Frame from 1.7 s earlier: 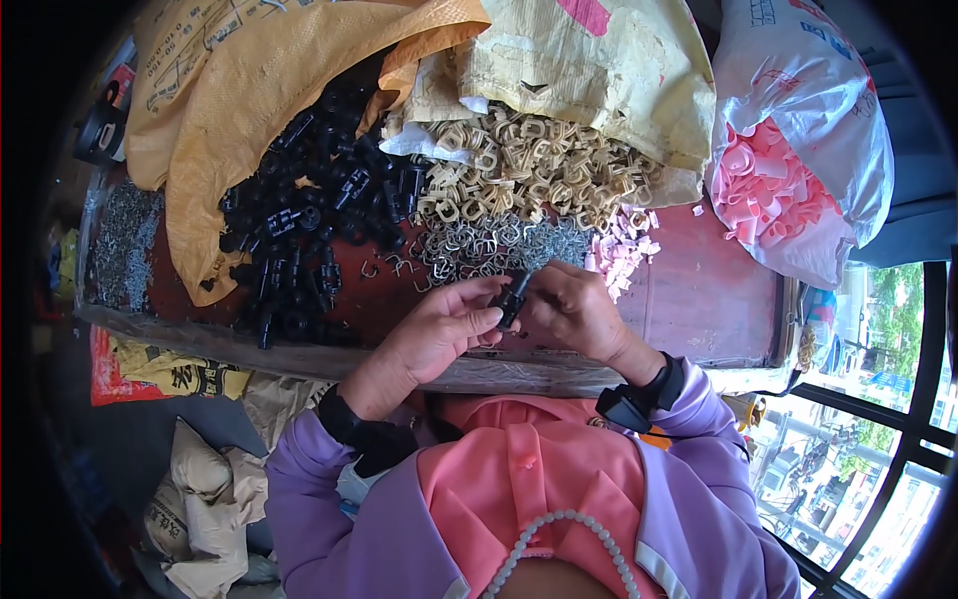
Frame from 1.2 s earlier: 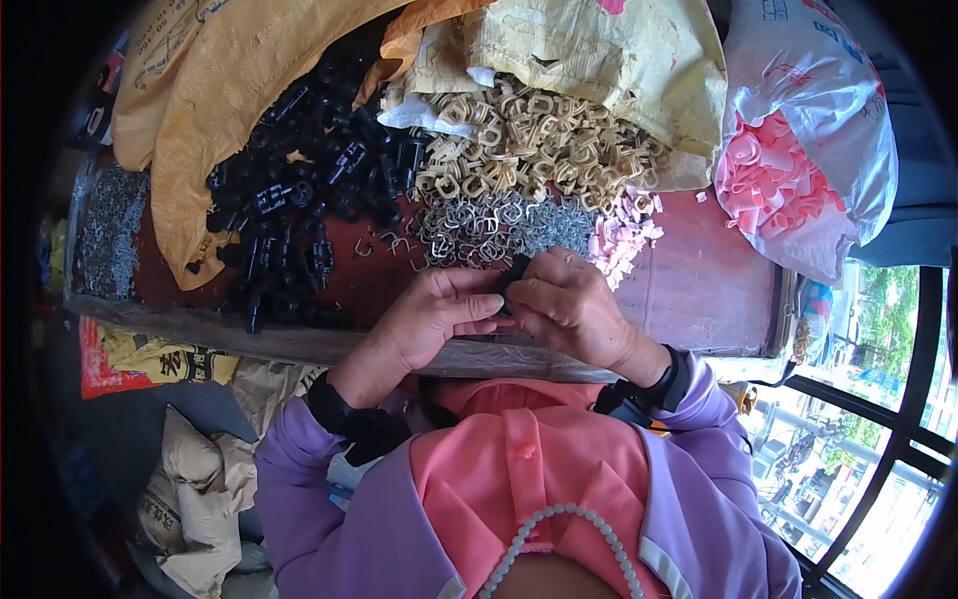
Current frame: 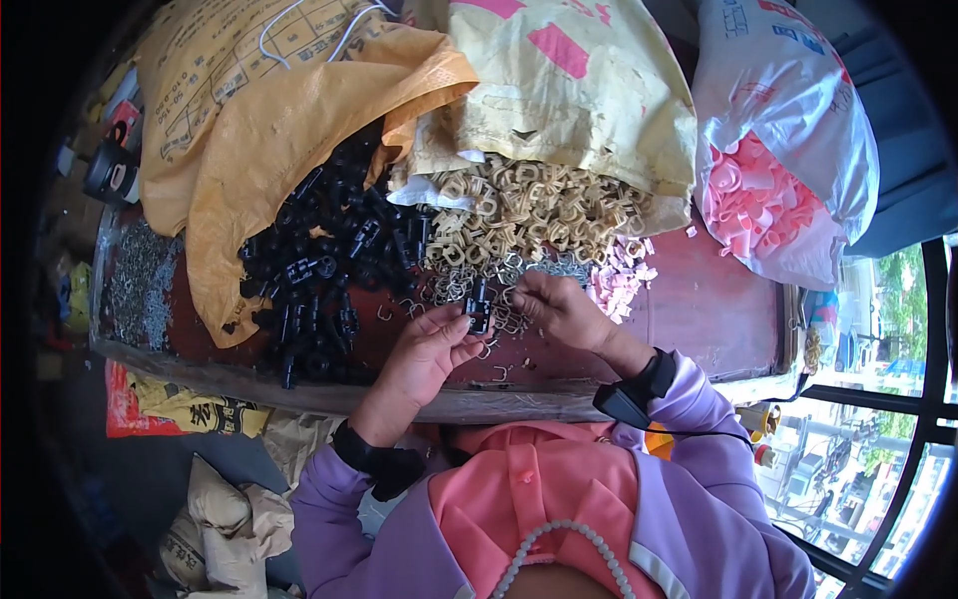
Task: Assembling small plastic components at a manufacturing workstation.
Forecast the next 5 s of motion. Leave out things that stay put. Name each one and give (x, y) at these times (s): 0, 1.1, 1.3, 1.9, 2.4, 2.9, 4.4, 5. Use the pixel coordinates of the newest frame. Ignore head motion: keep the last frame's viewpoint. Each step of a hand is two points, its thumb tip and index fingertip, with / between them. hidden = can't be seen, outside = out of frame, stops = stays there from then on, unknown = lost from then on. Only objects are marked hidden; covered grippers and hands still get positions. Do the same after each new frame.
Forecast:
black plastic body: (477, 305) (570, 320) (569, 323) (569, 323) (575, 330) (534, 321) (567, 316) (542, 308)
metal wire clip: (510, 295) (588, 340) (587, 341) hidden hidden hidden hidden hidden
beige plastic latch: hidden hidden hidden hidden hidden hidden (566, 322) (540, 311)
left hand: (460, 323)/(472, 309) (549, 327)/(569, 316) (548, 332)/(566, 319) (546, 330)/(560, 322) (557, 341)/(570, 336) (522, 322)/(533, 317) (548, 316)/(555, 301) (539, 307)/(547, 308)
right hand: (516, 301)/(522, 301) (598, 338)/(586, 339) (601, 343)/(592, 342) (584, 344)/(592, 339) (584, 355)/(594, 347) (587, 267)/(588, 252) (589, 316)/(587, 317) (614, 300)/(619, 288)

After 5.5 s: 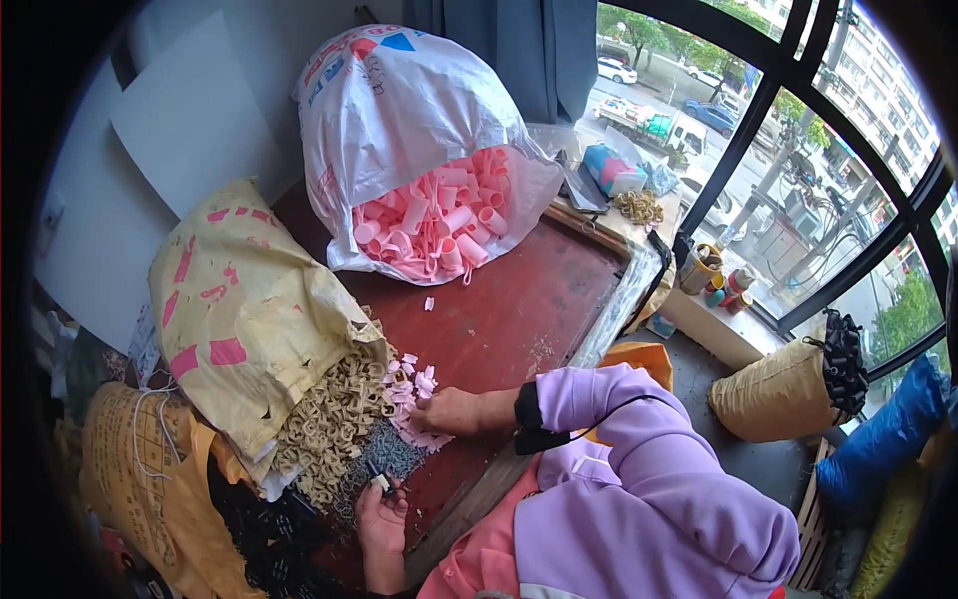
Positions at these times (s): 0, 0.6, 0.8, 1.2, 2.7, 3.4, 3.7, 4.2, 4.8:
black plastic body: (380, 478) (392, 463) (393, 460) (396, 461) (402, 463) (395, 453) (397, 468) (398, 467) hidden
beige plastic latch: (382, 484) (395, 467) (398, 466) (402, 470) (400, 472) (386, 461) (388, 473) hidden hidden
small light pink button: hidden (404, 433) (401, 459) (405, 454) hidden hidden hidden hidden hidden
pink plastic sleeve: hidden hidden hidden hidden hidden (429, 397) (419, 445) (413, 456) (418, 461)
left hand: (375, 485)/(382, 477) (386, 472)/(392, 461) (388, 472)/(393, 458) (394, 478)/(398, 463) (396, 467)/(403, 463) (385, 466)/(388, 447) (392, 476)/(395, 460) (396, 469)/(403, 455) (401, 467)/(407, 453)
right hand: (429, 426)/(423, 416) (411, 434)/(404, 430) (409, 464)/(394, 453) (412, 461)/(396, 451) (452, 264)/(454, 239) (434, 413)/(417, 391) (429, 465)/(398, 438) (429, 471)/(394, 450) (429, 473)/(391, 460)

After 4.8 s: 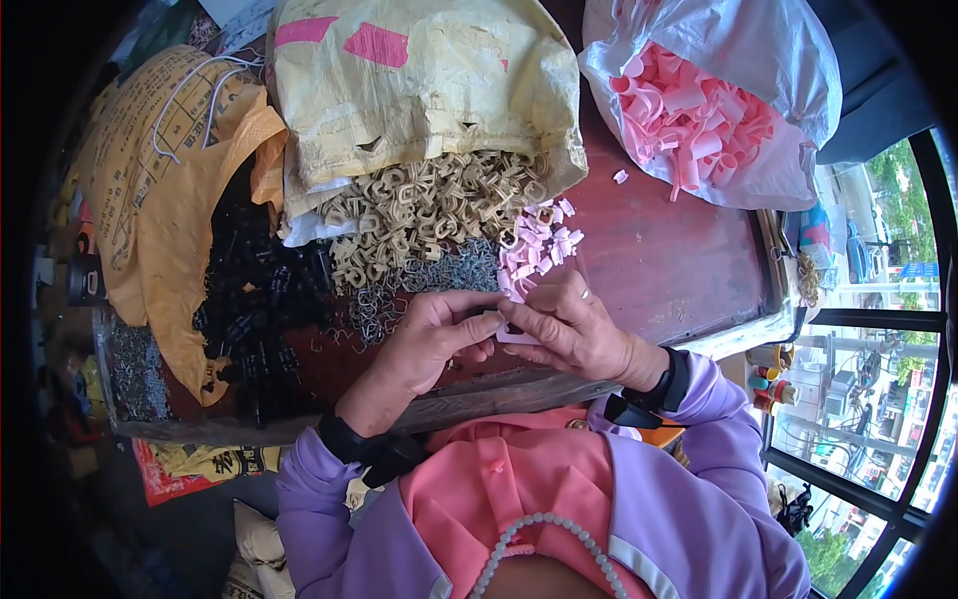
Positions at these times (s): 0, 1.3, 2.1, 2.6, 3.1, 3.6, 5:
pink plastic sleeve: (522, 328) (687, 414) hidden hidden hidden hidden hidden
black plastic body: hidden (278, 296) (341, 360) (392, 364) (414, 341) (401, 328) (381, 307)
left hand: (496, 319)/(507, 304) (295, 315)/(269, 291) (343, 362)/(342, 326) (397, 369)/(398, 318) (425, 350)/(429, 295) (415, 336)/(432, 313) (410, 306)/(406, 306)
right hand: (519, 348)/(505, 311) (698, 387)/(712, 374) (474, 342)/(478, 335) (470, 331)/(474, 325) (475, 321)/(475, 322) (465, 315)/(462, 320) (447, 316)/(448, 317)

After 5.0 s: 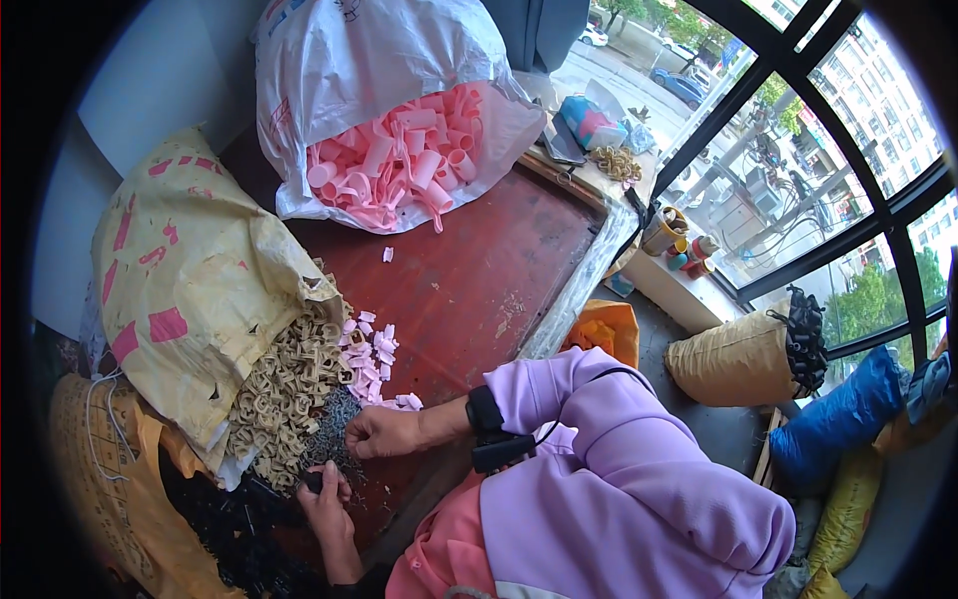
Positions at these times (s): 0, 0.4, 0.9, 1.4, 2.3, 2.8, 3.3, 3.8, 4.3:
black plastic body: (313, 481) (345, 462) (356, 455) (362, 450) (327, 515) (321, 503) (332, 478) (330, 469) (335, 468)
metal wire clip: hidden hidden hidden hidden hidden (332, 468) (346, 470) (349, 455) hidden
left hand: (329, 466)/(329, 467) (336, 458)/(343, 433) (342, 465)/(358, 442) (352, 461)/(365, 438) (323, 528)/(328, 513) (318, 515)/(321, 502) (327, 491)/(332, 476) (330, 483)/(330, 467) (335, 483)/(336, 470)
right hand: (354, 455)/(357, 454) (372, 439)/(357, 421) (372, 455)/(339, 419) (370, 458)/(331, 431) (334, 447)/(326, 444) (332, 466)/(342, 464) (349, 470)/(355, 467) (354, 453)/(360, 448) (345, 464)/(343, 458)

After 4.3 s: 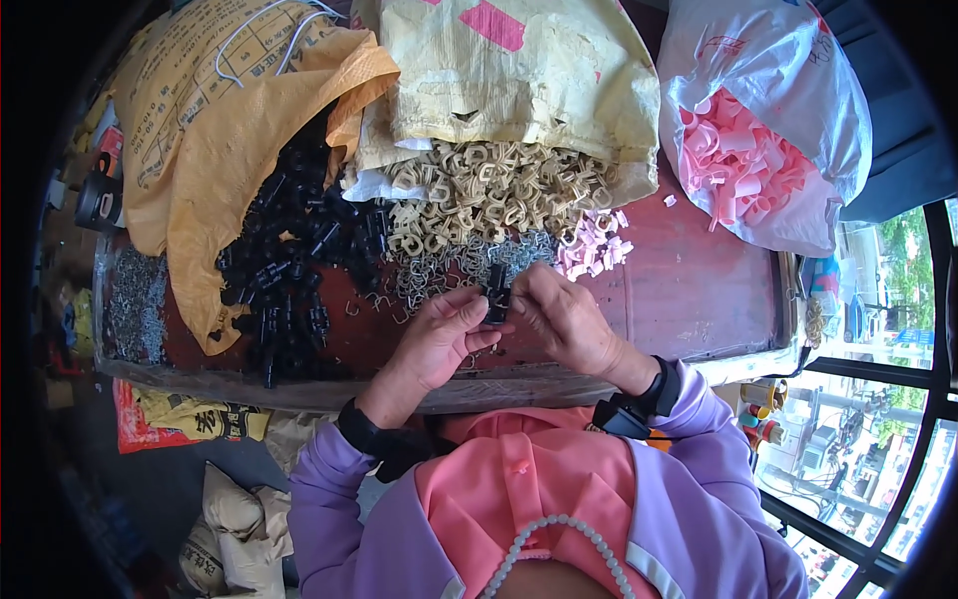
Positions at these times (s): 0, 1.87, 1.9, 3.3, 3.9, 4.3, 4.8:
black plastic body: (497, 294) (491, 282) (491, 284) (503, 305) (510, 296) (529, 289) (525, 285)
beige plastic latch: hidden (517, 299) (517, 300) (504, 312) (511, 302) (530, 300) (539, 307)
left hand: (475, 303)/(486, 294) (477, 288)/(495, 276) (478, 289)/(496, 278) (492, 303)/(506, 305) (499, 297)/(509, 295) (519, 300)/(526, 294) (515, 294)/(525, 289)
right hand: (517, 301)/(523, 296) (530, 285)/(522, 296) (532, 287)/(524, 295) (558, 307)/(565, 292) (591, 312)/(588, 300) (561, 300)/(554, 265) (539, 321)/(535, 272)

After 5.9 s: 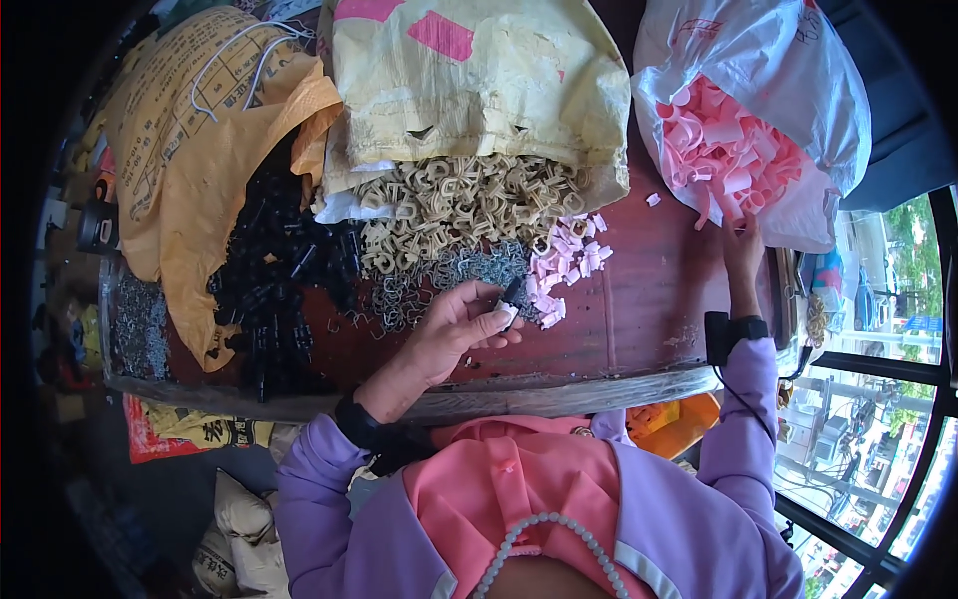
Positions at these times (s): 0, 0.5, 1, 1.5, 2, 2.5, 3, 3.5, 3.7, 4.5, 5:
black plastic body: (510, 301) (516, 321) (514, 343) hidden hidden hidden hidden hidden hidden hidden hidden
pink plastic sleeve: (732, 210) (736, 270) (545, 351) (549, 370) (682, 416) hidden hidden hidden hidden hidden hidden
black plastic body: hidden hidden hidden hidden hidden (332, 277) (326, 316) (372, 334) (409, 336) hidden hidden
left hand: (503, 313)/(511, 298) (501, 327)/(514, 307) (520, 348)/(528, 335) (528, 341)/(534, 318) (499, 326)/(500, 300) (346, 288)/(336, 261) (340, 314)/(331, 297) (398, 329)/(393, 308) (433, 336)/(433, 313) (501, 324)/(501, 318) (488, 306)/(486, 311)
right hand: (726, 218)/(742, 212) (755, 263)/(727, 248) (540, 331)/(533, 329) (537, 421)/(511, 338) (677, 411)/(695, 380) (683, 380)/(692, 367) (526, 337)/(523, 330) (527, 326)/(524, 322) (525, 319)/(525, 316) (515, 314)/(504, 299) (508, 327)/(508, 305)

